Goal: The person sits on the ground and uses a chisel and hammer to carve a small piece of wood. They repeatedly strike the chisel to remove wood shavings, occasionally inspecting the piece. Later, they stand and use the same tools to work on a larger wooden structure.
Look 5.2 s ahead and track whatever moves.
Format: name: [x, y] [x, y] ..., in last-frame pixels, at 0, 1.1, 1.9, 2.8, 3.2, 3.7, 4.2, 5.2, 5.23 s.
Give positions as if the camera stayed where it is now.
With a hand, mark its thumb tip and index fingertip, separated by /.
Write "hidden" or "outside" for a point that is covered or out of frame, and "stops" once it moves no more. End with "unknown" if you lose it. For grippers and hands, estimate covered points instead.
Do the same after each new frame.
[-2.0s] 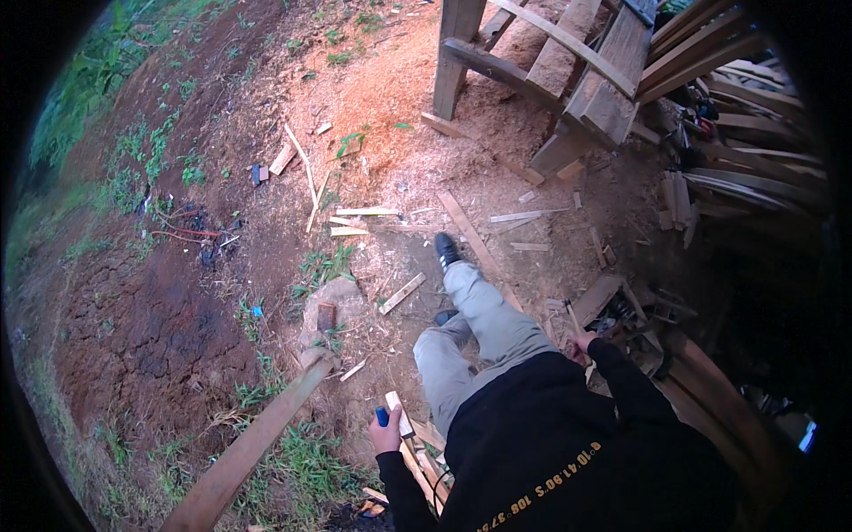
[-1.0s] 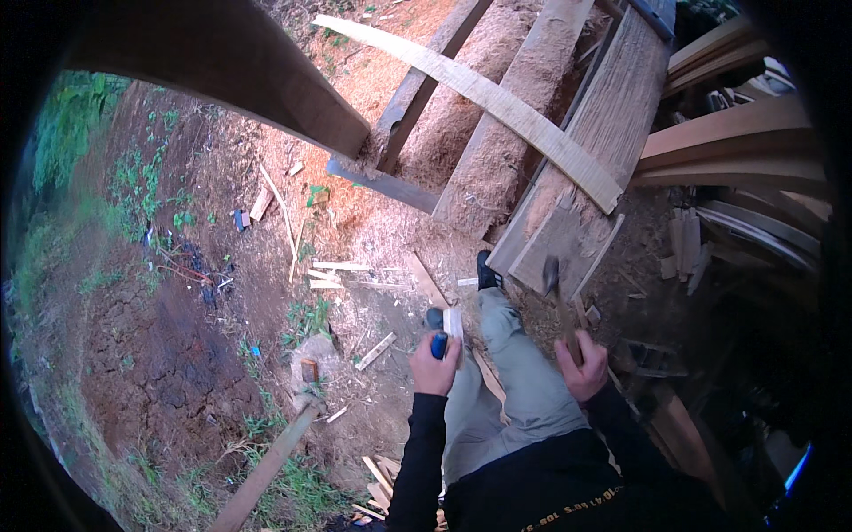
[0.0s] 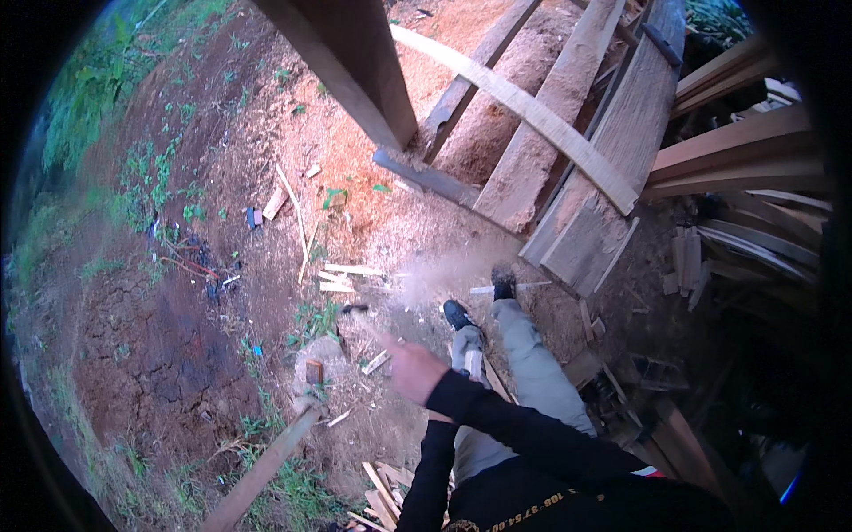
wooden-handled hammer: [378, 336] [539, 330] [621, 251] [575, 221] [574, 213] [554, 188] [490, 158] stops
blue-handled chisel: hidden [510, 388] [560, 293] [588, 290] [584, 286] [553, 297] [480, 250] [504, 170] [504, 162]
small pale wood block: [474, 364] [517, 372] [574, 266] [564, 264] [560, 258] [539, 234] [494, 204] [508, 196] [508, 197]
left hand: [468, 385]/[456, 370] [524, 383]/[509, 384] [566, 282]/[551, 275] [588, 277]/[584, 293] [593, 274]/[584, 285] [545, 279]/[546, 292] [464, 223]/[481, 245] [508, 137]/[513, 159] [510, 131]/[514, 153]
right hand: [405, 362]/[391, 333] [553, 359]/[556, 352] [613, 279]/[622, 273] [586, 260]/[590, 240] [582, 256]/[583, 236] [566, 231]/[564, 213] [513, 201]/[511, 179] [512, 200]/[520, 183] [512, 200]/[521, 183]

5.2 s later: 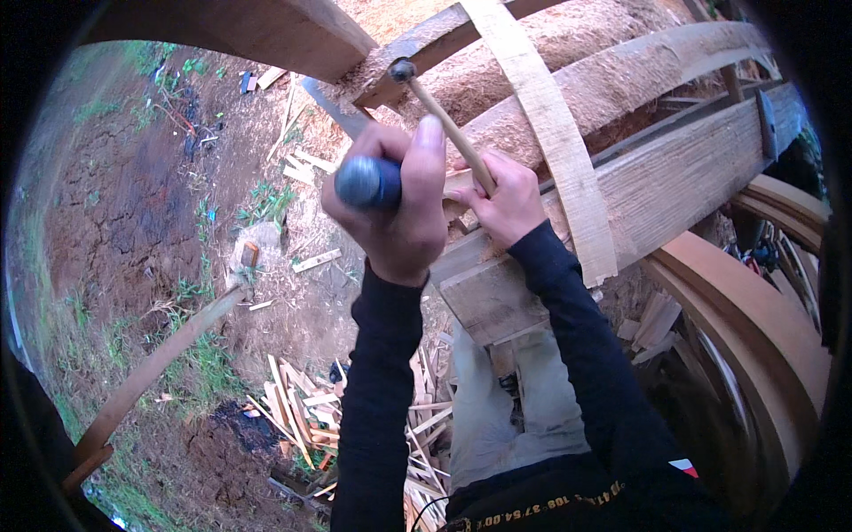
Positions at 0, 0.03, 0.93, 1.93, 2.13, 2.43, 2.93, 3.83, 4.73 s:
wooden-handled hammer: [445, 124] [450, 131] [453, 117] [492, 131] [641, 288] [671, 462] [650, 480] outside [612, 371]
blue-handled chisel: [386, 189] [391, 175] [399, 201] [422, 256] [460, 255] [479, 245] [466, 236] [482, 232] [483, 220]
small pale wood block: [459, 184] [459, 184] hidden [461, 184] [433, 187] stops
left hand: [424, 133]/[418, 171] [433, 124]/[424, 164] [448, 159]/[435, 187] [466, 220]/[449, 240] [503, 225]/[481, 246] [519, 232]/[499, 245] [522, 246]/[497, 245] [541, 246]/[511, 236] [540, 225]/[511, 223]
right hand: [455, 194]/[477, 178] [455, 194]/[478, 179] [450, 183]/[479, 178] [483, 199]/[509, 188] [602, 347]/[588, 351] [594, 485]/[598, 448] [577, 510]/[586, 466] outside/[590, 490] [573, 424]/[587, 410]

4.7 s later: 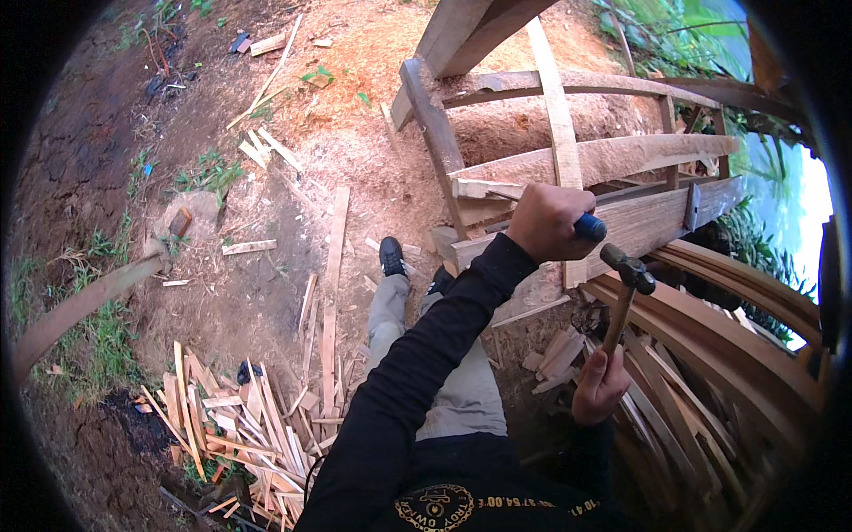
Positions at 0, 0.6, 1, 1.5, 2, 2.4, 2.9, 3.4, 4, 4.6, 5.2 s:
wooden-handled hammer: [618, 317] [698, 405] [618, 301] [724, 375] [601, 193] [548, 128] [520, 169] [522, 164] stops
blue-handled chisel: [556, 215] [558, 215] [555, 215] [558, 213] [557, 214] [568, 176] [550, 127] [491, 149] [526, 194] [500, 138] [526, 158]
left hand: [592, 225]/[577, 220] [593, 224]/[577, 220] [594, 226]/[579, 220] [595, 224]/[577, 218] [596, 226]/[578, 217] [606, 189]/[592, 172] [578, 119]/[565, 131] [537, 66]/[521, 69] [555, 172]/[542, 191] [554, 87]/[553, 91] [559, 141]/[541, 162]
right hand: [603, 350]/[595, 354] [645, 387]/[621, 374] [608, 340]/[593, 349] [678, 381]/[654, 358] [572, 226]/[566, 236] [515, 184]/[523, 197] [489, 181]/[505, 195] [492, 189]/[502, 201] stops

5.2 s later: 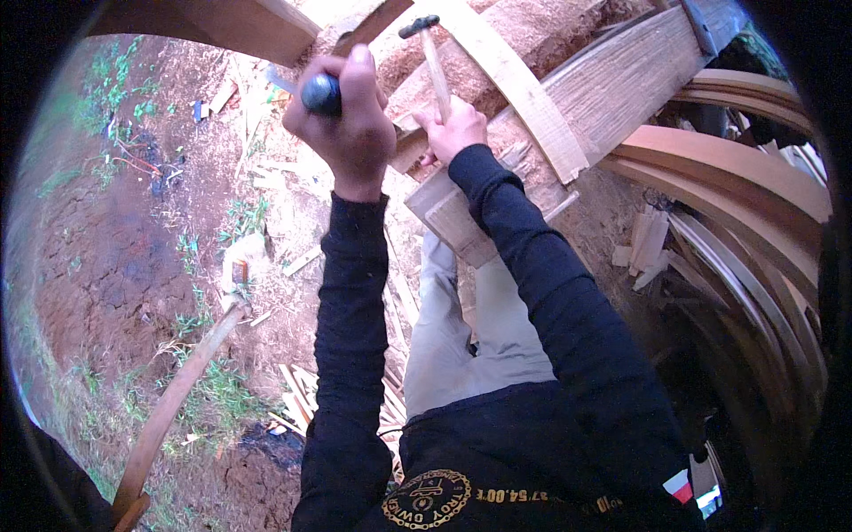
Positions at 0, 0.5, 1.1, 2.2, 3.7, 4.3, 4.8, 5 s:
wooden-handled hammer: [435, 69] [443, 74] [625, 176] [668, 200] [419, 37] [411, 29] outside [401, 6]
blue-handled chisel: [335, 102] [393, 95] [425, 120] [424, 120] [398, 146] [368, 79] [387, 47] [364, 9]
small pale wood block: [407, 124] [393, 130] [371, 140] [371, 140] [381, 139] [374, 135] [378, 139] [361, 148]
left hand: [358, 53]/[365, 86] [427, 57]/[412, 84] [460, 92]/[444, 104] [467, 90]/[447, 105] [432, 113]/[416, 134] [388, 20]/[379, 42] outside outside
right hand: [415, 114]/[435, 120] [425, 108]/[451, 112] [609, 240]/[620, 244] [628, 300]/[631, 283] [440, 73]/[459, 80] [440, 75]/[457, 81] [442, 79]/[456, 84] [429, 79]/[442, 82]

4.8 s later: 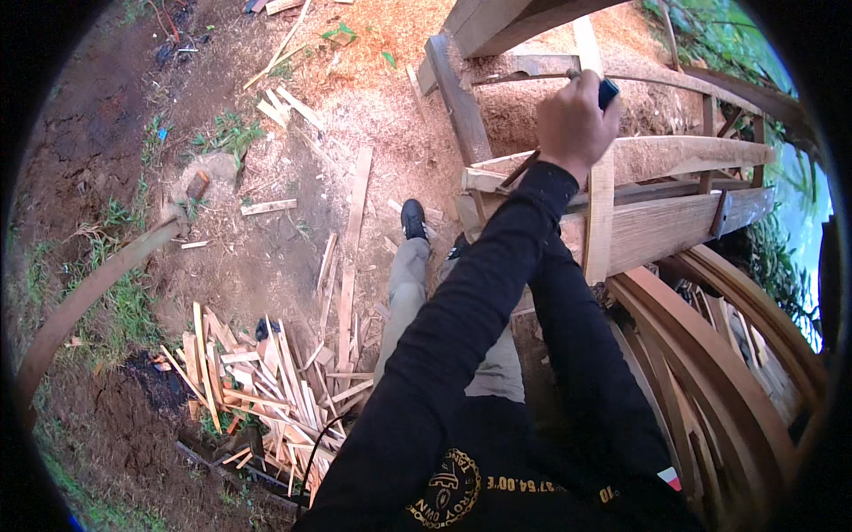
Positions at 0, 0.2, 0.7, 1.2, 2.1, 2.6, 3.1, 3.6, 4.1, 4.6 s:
wooden-handled hammer: [572, 74] [566, 85] [548, 111] [548, 116] [641, 247] [660, 324] [627, 294] [739, 424] [635, 178] [543, 104]
blue-handled chisel: [564, 130] [565, 81] [534, 215] [519, 147] [553, 227] [567, 212] [566, 215] [567, 213] [570, 217] [547, 236]
small pale wood block: [493, 181] [470, 177] [481, 179] [491, 182] [495, 194] [495, 194] [495, 194] [495, 194] [495, 194] [484, 187]
left hand: [617, 96]/[596, 88] [592, 69]/[566, 58] [577, 202]/[559, 206] [591, 76]/[570, 74] [587, 224]/[573, 231] [604, 216]/[588, 216] [602, 214]/[589, 214] [602, 217]/[587, 220] [614, 218]/[597, 216] [591, 224]/[579, 239]
right hand: [549, 160]/[553, 168] [540, 152]/[544, 159] [531, 140]/[537, 150] [539, 137]/[539, 148] [613, 282]/[604, 287] [634, 357]/[626, 353] [610, 338]/[607, 330] [698, 420]/[670, 416] [605, 198]/[598, 191] [558, 170]/[564, 177]

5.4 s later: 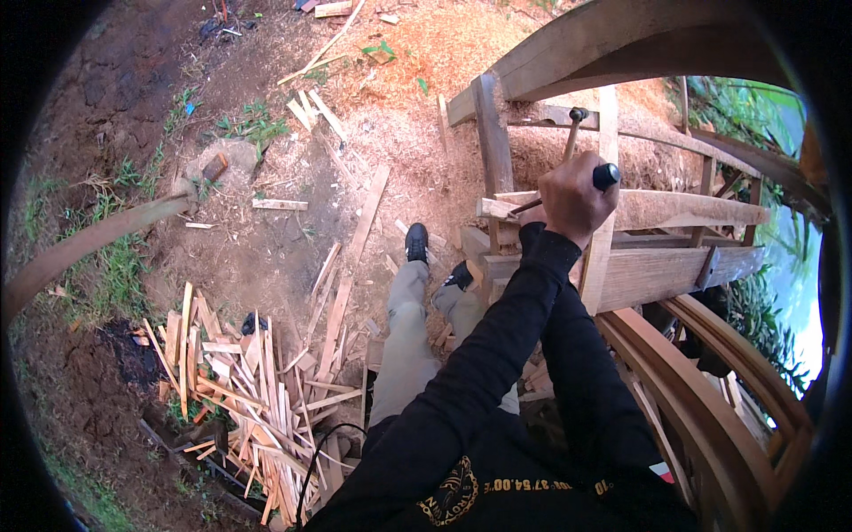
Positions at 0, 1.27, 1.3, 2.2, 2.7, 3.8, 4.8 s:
wooden-handled hammer: [571, 141] [574, 153] [574, 153] [631, 296] [639, 283] stops
blue-handled chisel: [572, 189] [552, 251] [549, 248] [521, 221] [498, 238] [573, 266] [575, 270]
small pale wood block: [506, 210] [503, 212] [505, 209] [503, 205] [508, 208] [504, 221] [530, 216]
left hand: [611, 169]/[599, 175] [498, 199]/[485, 203] [496, 197]/[484, 202] [482, 172]/[474, 183] [480, 175]/[474, 183] [482, 163]/[482, 175] [496, 194]/[488, 199]
right hand: [566, 210]/[570, 218] [544, 180]/[549, 189] [542, 179]/[547, 188] [594, 276]/[601, 280] [555, 243]/[563, 244] [591, 257]/[594, 262] [581, 267]/[596, 278]

